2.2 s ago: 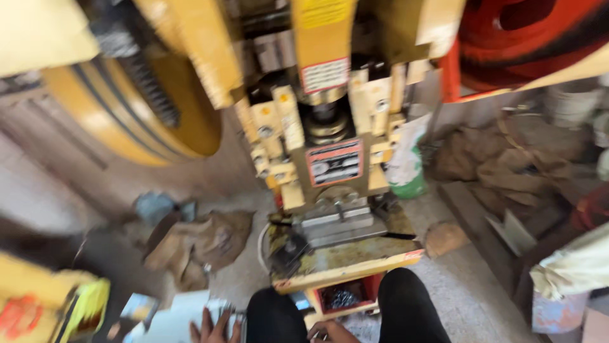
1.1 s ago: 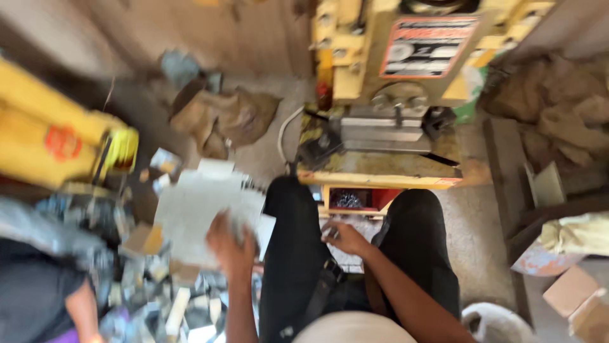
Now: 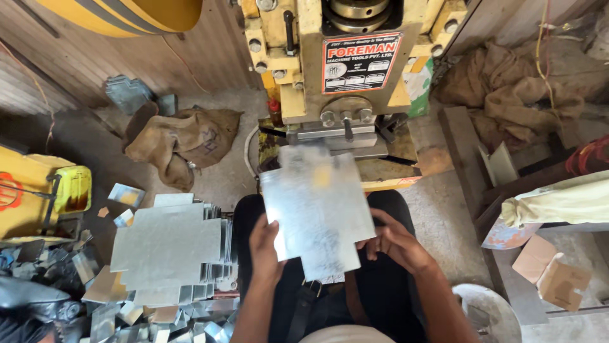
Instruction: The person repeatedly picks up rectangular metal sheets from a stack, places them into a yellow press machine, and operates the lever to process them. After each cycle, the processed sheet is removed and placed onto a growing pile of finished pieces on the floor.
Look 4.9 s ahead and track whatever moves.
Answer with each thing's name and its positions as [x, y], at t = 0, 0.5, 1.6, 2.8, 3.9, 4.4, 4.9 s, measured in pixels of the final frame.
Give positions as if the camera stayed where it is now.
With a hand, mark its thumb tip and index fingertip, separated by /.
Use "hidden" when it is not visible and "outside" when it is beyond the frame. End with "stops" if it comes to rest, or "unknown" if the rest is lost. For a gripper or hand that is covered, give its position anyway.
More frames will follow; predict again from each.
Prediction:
notched galvanized metal sheet: [317, 212] [350, 183] [343, 171] [351, 178] [353, 144] [369, 166] [372, 165]
left hand: [276, 222]/[283, 214] [314, 207]/[320, 205] [292, 190]/[305, 183] [317, 198]/[320, 196] [295, 192]/[314, 189] [321, 198]/[331, 189] [339, 203]/[335, 188]
right hand: [388, 230]/[364, 214] [394, 196]/[392, 180] [407, 175]/[381, 166] [395, 199]/[396, 184] [423, 175]/[394, 171] [394, 187]/[393, 170] [383, 191]/[391, 181]

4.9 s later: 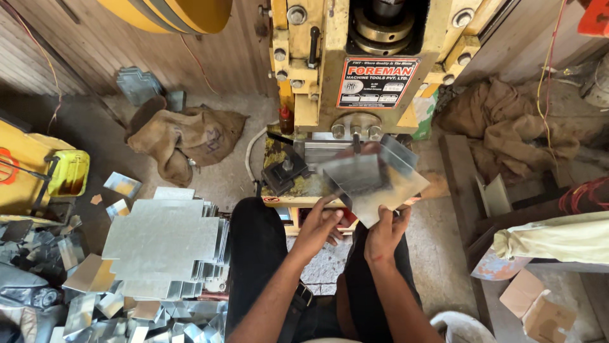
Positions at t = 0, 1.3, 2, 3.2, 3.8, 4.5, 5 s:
notched galvanized metal sheet: [375, 179] [343, 176] [353, 171] [350, 162] [353, 158] [344, 182] [316, 197]
left hand: [339, 214]/[336, 199] [325, 224]/[333, 233] [353, 190]/[357, 205] [319, 183]/[309, 165] [325, 177]/[305, 159] [323, 238]/[316, 225] [272, 216]/[314, 207]
right hand: [384, 207]/[393, 197] [351, 203]/[347, 208] [399, 204]/[372, 208] [373, 186]/[387, 166] [375, 182]/[399, 158] [395, 197]/[402, 185] [340, 185]/[351, 177]

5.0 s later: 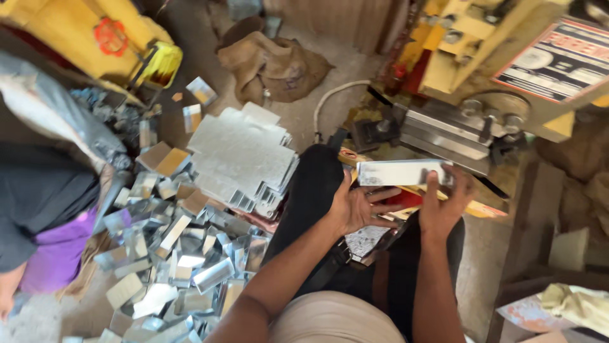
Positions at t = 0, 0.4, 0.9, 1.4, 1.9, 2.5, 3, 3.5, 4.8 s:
notched galvanized metal sheet: [404, 173] [393, 183] [158, 169] [176, 159] stops
notched galvanized metal sheet: [241, 152] [241, 152] [241, 152] [238, 146] [195, 139] [428, 185] [436, 174] [437, 170] [441, 169]
left hand: [345, 171]/[386, 182] [354, 187]/[360, 185] [201, 201]/[254, 180] [263, 140]/[243, 118] [170, 153]/[156, 148] [389, 165]/[389, 159] [384, 177]/[392, 171] [375, 157]/[385, 162] [389, 173]/[391, 180]
right hand: [432, 173]/[446, 170] [423, 191]/[436, 193] [331, 205]/[329, 198] [367, 201]/[363, 197] [379, 201]/[374, 197] [461, 228]/[473, 210] [465, 219]/[470, 206] [490, 216]/[471, 198] [457, 215]/[471, 200]

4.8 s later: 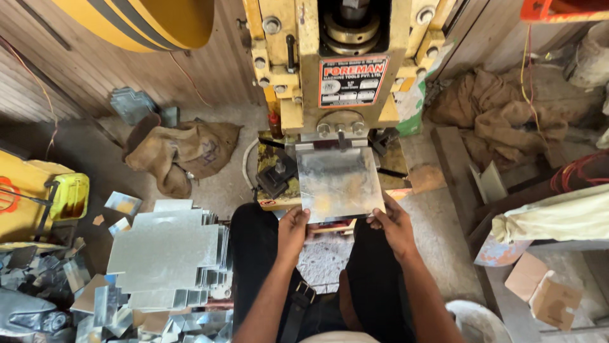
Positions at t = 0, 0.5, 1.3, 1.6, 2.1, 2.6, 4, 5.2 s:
notched galvanized metal sheet: [340, 183] [336, 181] [353, 180] [334, 178] [335, 175] [336, 166] [333, 159] [331, 201]
left hand: [305, 208]/[312, 212] [292, 203]/[304, 214] [313, 213]/[323, 203] [309, 203]/[307, 193] [318, 228]/[328, 233] [334, 180]/[338, 191] [306, 187]/[294, 169] [299, 242]/[303, 234]
right hand: [375, 209]/[380, 191] [383, 195]/[375, 185] [368, 204]/[365, 193] [344, 208]/[337, 209] [342, 204]/[340, 207] [359, 205]/[347, 209] [355, 182]/[369, 158] [373, 197]/[375, 194]

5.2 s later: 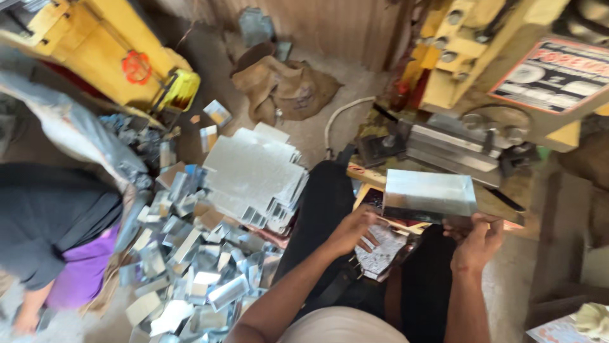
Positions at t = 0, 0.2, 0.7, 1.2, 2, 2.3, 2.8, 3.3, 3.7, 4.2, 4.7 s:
notched galvanized metal sheet: [429, 195] [391, 196] [172, 200] [184, 199] [202, 198] stops
notched galvanized metal sheet: [250, 173] [250, 173] [250, 173] [249, 168] [262, 163] [402, 216] [434, 194] [435, 191] [450, 172] [445, 187] [442, 189]
left hand: [378, 217]/[379, 212] [346, 203]/[354, 213] [232, 209]/[271, 184] [283, 157]/[263, 140] [241, 183]/[228, 178] [365, 197]/[362, 189] [389, 196]/[394, 193] [382, 180]/[395, 187] [371, 175]/[394, 187] [414, 213]/[418, 194] [396, 197]/[399, 199]
right hand: [476, 213]/[479, 212] [429, 217]/[446, 208] [363, 213]/[352, 204] [345, 236]/[337, 226] [401, 239]/[395, 227] [448, 260]/[446, 229] [471, 235]/[484, 218] [505, 225]/[479, 212] [532, 218]/[501, 201] [441, 267]/[423, 252] [468, 231]/[481, 215]

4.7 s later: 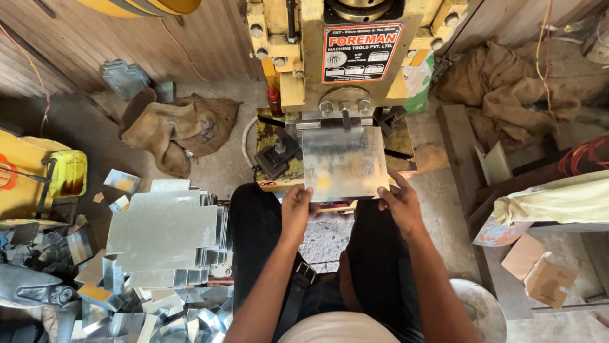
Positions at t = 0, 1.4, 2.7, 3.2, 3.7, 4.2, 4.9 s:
notched galvanized metal sheet: [344, 164] [344, 155] [342, 135] [346, 165] [348, 155] [340, 140] [343, 140]
left hand: [310, 189]/[314, 190] [316, 185]/[318, 176] [339, 179]/[339, 182] [338, 184]/[338, 201] [312, 188]/[307, 171] [309, 168]/[299, 150] [317, 166]/[294, 142]
right hand: [379, 189]/[384, 170] [358, 188]/[352, 186] [359, 182]/[353, 180] [411, 166]/[381, 165] [363, 173]/[383, 155] [363, 165]/[376, 144] [364, 159]/[383, 136]

